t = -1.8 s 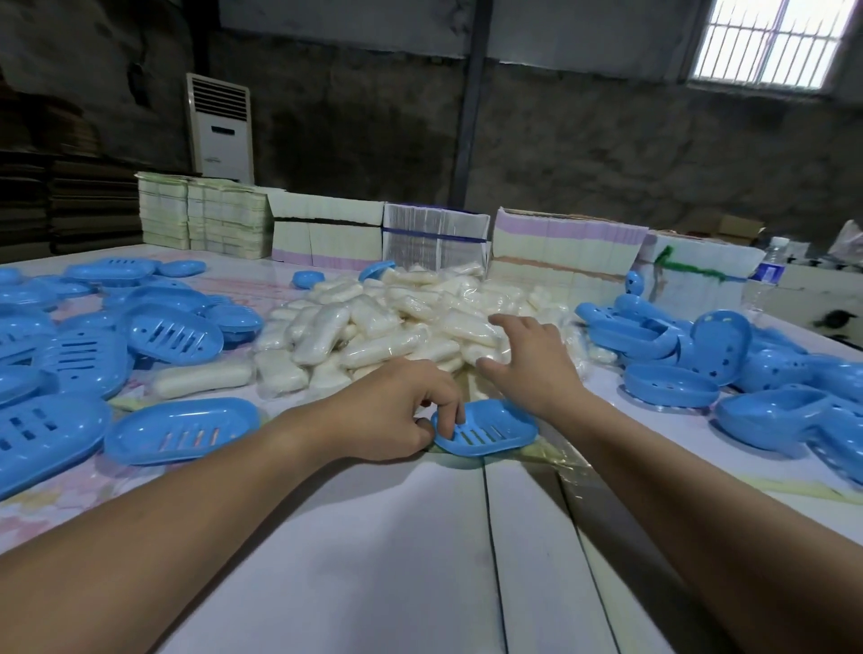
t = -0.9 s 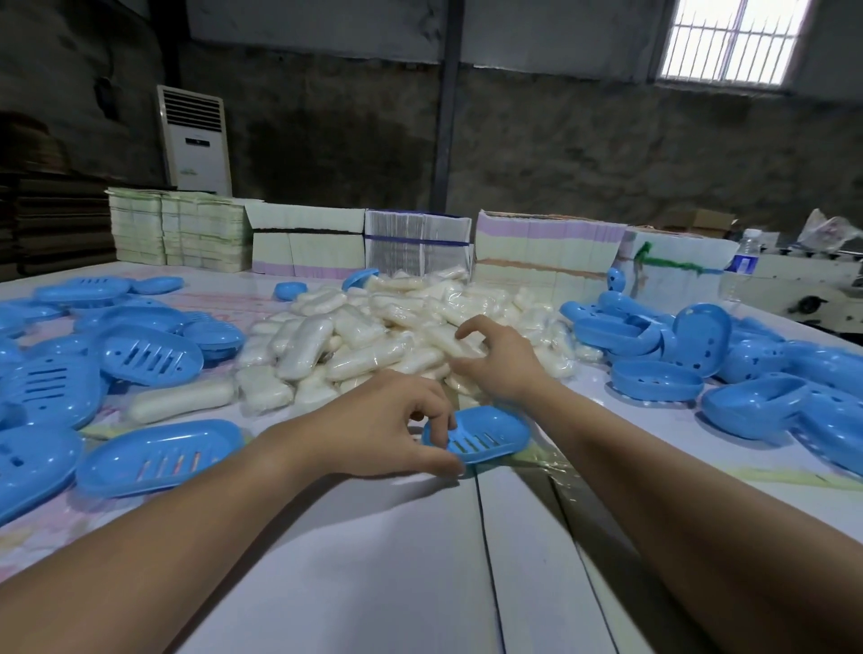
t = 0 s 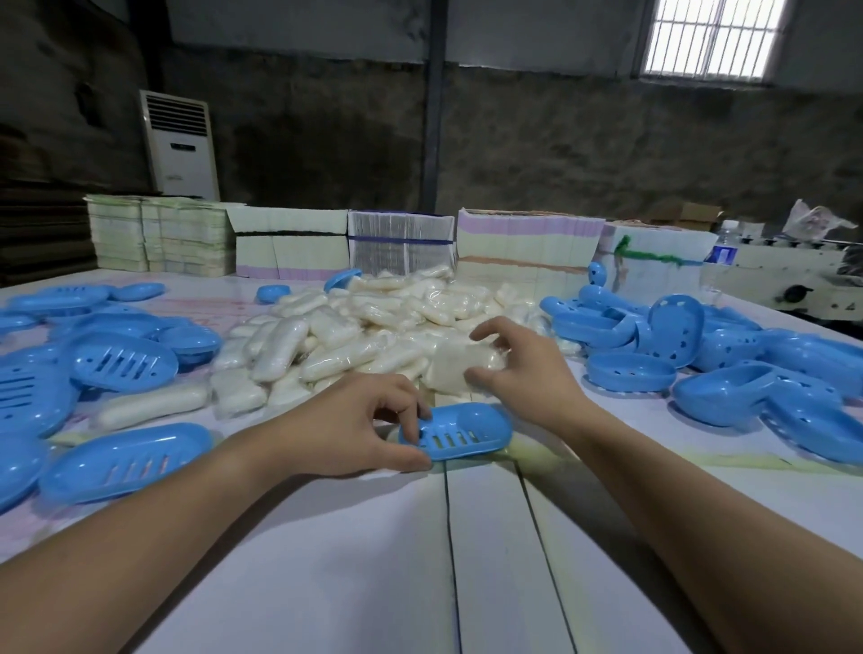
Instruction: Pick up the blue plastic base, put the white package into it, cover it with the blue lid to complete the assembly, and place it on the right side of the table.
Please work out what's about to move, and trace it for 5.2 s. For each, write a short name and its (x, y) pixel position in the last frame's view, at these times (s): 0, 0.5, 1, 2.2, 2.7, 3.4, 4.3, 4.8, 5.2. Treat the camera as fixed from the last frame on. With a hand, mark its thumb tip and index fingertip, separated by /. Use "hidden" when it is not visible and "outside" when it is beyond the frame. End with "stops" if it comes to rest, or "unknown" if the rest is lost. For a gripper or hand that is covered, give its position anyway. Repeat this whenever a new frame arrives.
white wrapped soap bar: (462, 365) (455, 411) (451, 423) (448, 421) (453, 420) (453, 420) (479, 425) hidden hidden
blue lid with heart holes: (628, 373) (628, 373) (628, 373) (628, 373) (659, 374) (536, 355) (456, 392) (454, 409) (455, 415)
left hand: (428, 464)/(413, 450) (429, 459)/(426, 397) (425, 460)/(432, 406) (417, 446)/(434, 402) (421, 446)/(436, 410) (421, 445)/(436, 412) (432, 445)/(440, 362) (437, 431)/(443, 379) (434, 450)/(439, 377)
right hand: (465, 372)/(470, 337) (460, 398)/(464, 383) (453, 400)/(453, 385) (487, 424)/(474, 399) (565, 384)/(563, 360) (532, 359)/(515, 334) (483, 343)/(462, 337) (470, 380)/(459, 368) (459, 429)/(450, 377)

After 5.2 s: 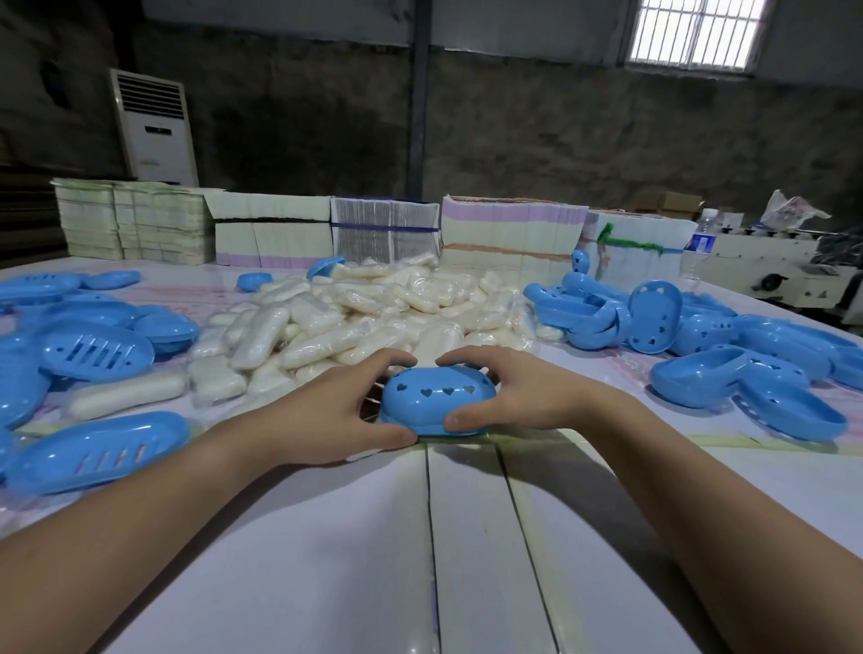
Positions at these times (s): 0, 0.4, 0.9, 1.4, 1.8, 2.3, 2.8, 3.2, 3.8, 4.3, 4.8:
blue slotted soap dish base: (434, 432) (435, 434) (439, 433) (431, 434) (437, 428) (439, 415) (435, 402) (434, 386) (457, 357) (814, 373) outside
blue lid with heart holes: (437, 399) (436, 400) (442, 402) (433, 402) (434, 399) (437, 390) (433, 380) (430, 363) (468, 334) (821, 356) outside
left hand: (416, 434)/(422, 362) (417, 435)/(421, 362) (415, 431)/(422, 367) (412, 431)/(419, 364) (414, 424)/(418, 365) (414, 401)/(414, 374) (415, 411)/(414, 384) (408, 393)/(411, 365) (409, 371)/(419, 317) (388, 404)/(396, 371) unknown
right hand: (441, 413)/(433, 362) (440, 415)/(443, 370) (453, 420)/(443, 370) (443, 429)/(435, 370) (455, 419)/(444, 375) (452, 415)/(441, 377) (447, 415)/(435, 379) (442, 406)/(436, 377) (445, 345)/(430, 314) (802, 381)/(825, 345) unknown

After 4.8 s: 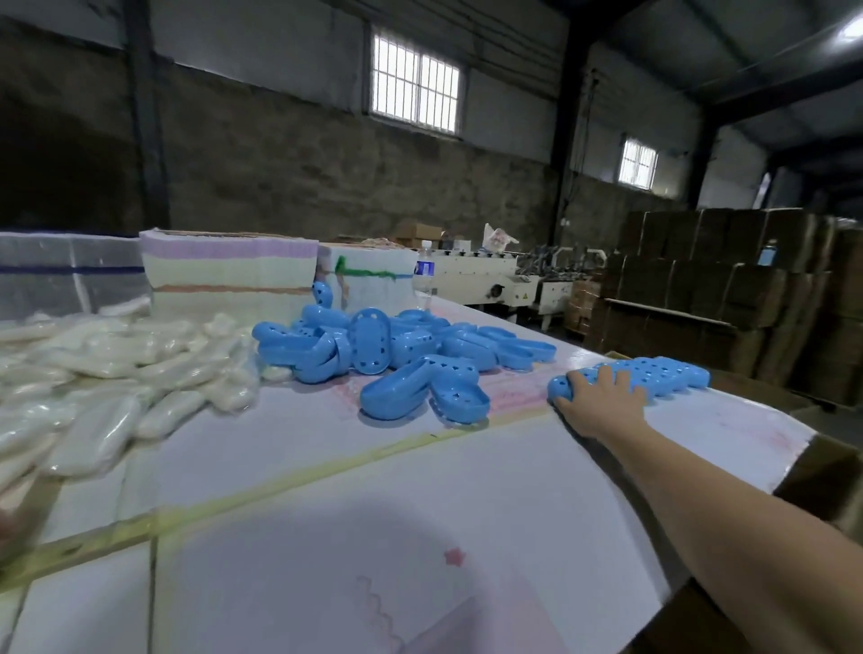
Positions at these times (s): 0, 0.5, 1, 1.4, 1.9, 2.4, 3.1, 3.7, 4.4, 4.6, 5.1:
blue slotted soap dish base: (532, 387) (586, 401) stops
blue lid with heart holes: (533, 375) (587, 388) stops

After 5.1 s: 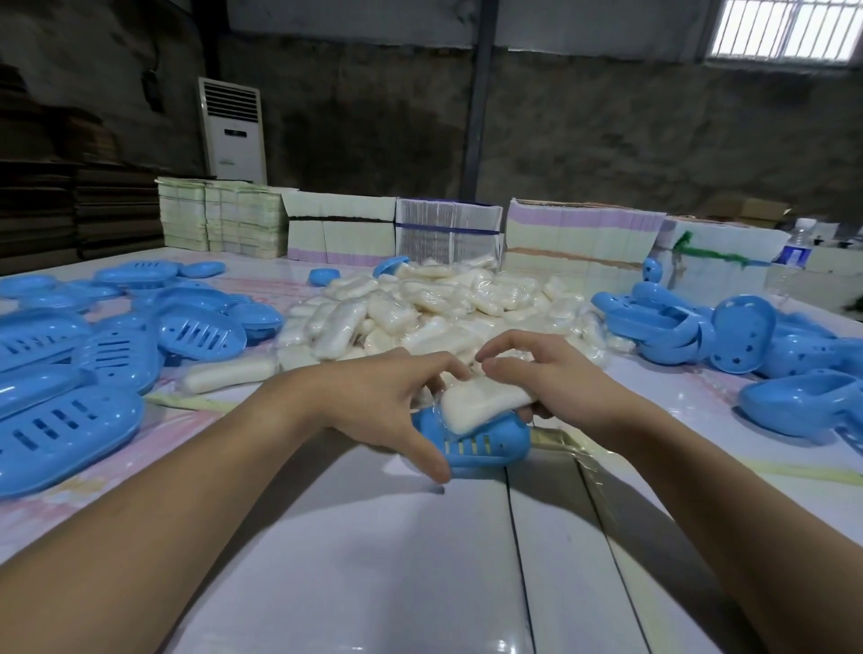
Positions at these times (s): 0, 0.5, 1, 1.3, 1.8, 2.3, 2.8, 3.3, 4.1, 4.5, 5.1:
blue slotted soap dish base: (471, 440) (485, 433) (481, 427) (479, 427) (490, 424) (495, 424) (495, 423) (493, 425) (494, 432) (496, 428) (502, 434)
white wrapped soap bar: (483, 402) (474, 413) (489, 411) (481, 412) (497, 412) (519, 413) (520, 413) (517, 415) (481, 417) (476, 412) hidden
blue lid with heart holes: (798, 398) (798, 398) (798, 398) (798, 398) (798, 398) (839, 403) (711, 358) (695, 327) (566, 402) (549, 397) (520, 413)
left hand: (454, 472)/(479, 382) (477, 459)/(482, 387) (475, 447)/(475, 392) (477, 445)/(474, 395) (487, 448)/(485, 392) (498, 453)/(504, 386) (493, 457)/(494, 393) (494, 456)/(497, 403) (495, 446)/(490, 349) (492, 439)/(485, 355) (496, 442)/(490, 369)
right hand: (483, 365)/(477, 367) (486, 365)/(502, 399) (518, 398)/(503, 373) (512, 410)/(504, 388) (531, 383)/(521, 370) (695, 392)/(685, 374) (695, 376)/(698, 347) (678, 354)/(664, 306) (520, 418)/(504, 362) (525, 416)/(510, 351) (512, 417)/(491, 371)

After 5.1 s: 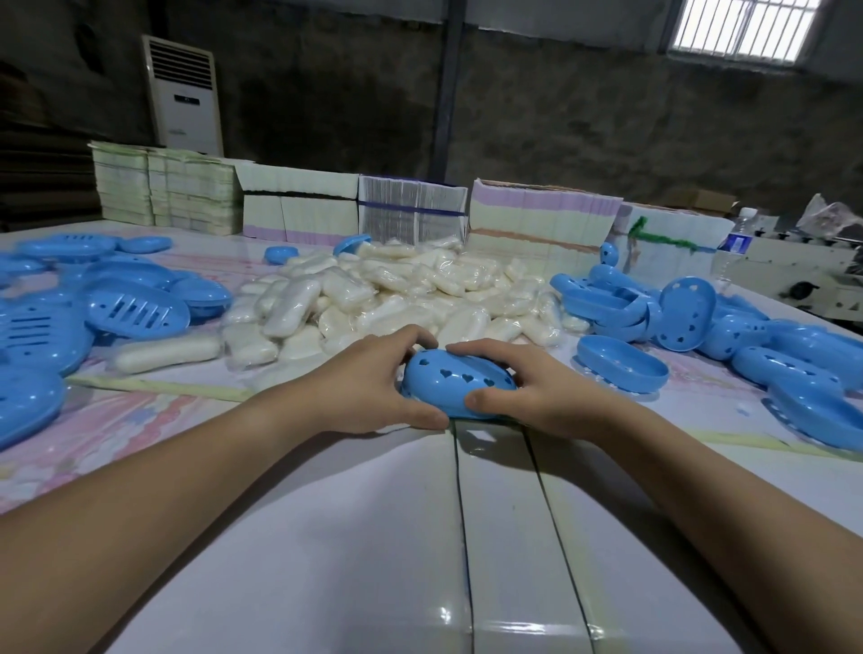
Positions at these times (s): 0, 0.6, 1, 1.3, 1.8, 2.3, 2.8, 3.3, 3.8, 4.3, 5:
blue slotted soap dish base: (456, 410) (460, 399) (463, 390) (460, 388) (458, 391) (456, 377) (456, 375) (453, 374) (457, 375) (464, 379) (461, 371)
blue lid with heart holes: (457, 382) (460, 373) (466, 366) (463, 365) (464, 366) (471, 346) (466, 339) (468, 348) (470, 350) (474, 355) (470, 337)
left hand: (447, 418)/(444, 346) (453, 401)/(446, 350) (441, 400)/(445, 347) (440, 403)/(438, 356) (452, 421)/(427, 370) (449, 381)/(415, 346) (437, 383)/(410, 351) (427, 380)/(409, 347) (432, 380)/(414, 350) (434, 376)/(414, 355) (434, 339)/(431, 319)
right hand: (464, 393)/(444, 348) (462, 407)/(447, 345) (469, 395)/(461, 349) (466, 398)/(452, 343) (458, 399)/(447, 333) (470, 345)/(457, 339) (474, 340)/(455, 338) (478, 350)/(458, 334) (481, 350)/(454, 326) (461, 371)/(450, 330) (460, 334)/(454, 321)

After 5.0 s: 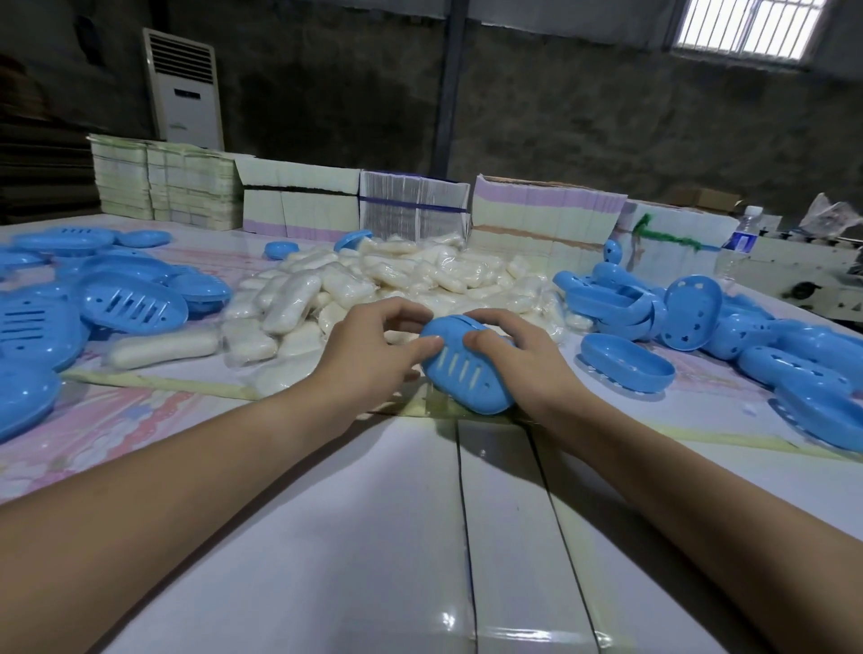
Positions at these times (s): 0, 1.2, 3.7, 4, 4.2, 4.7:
blue slotted soap dish base: (462, 368) (448, 345) outside outside outside hidden
blue lid with heart holes: (472, 334) (461, 330) outside outside outside hidden
left hand: (436, 336)/(433, 315) (456, 308)/(445, 276) unknown
right hand: (463, 331)/(457, 318) (457, 313)/(451, 273) unknown

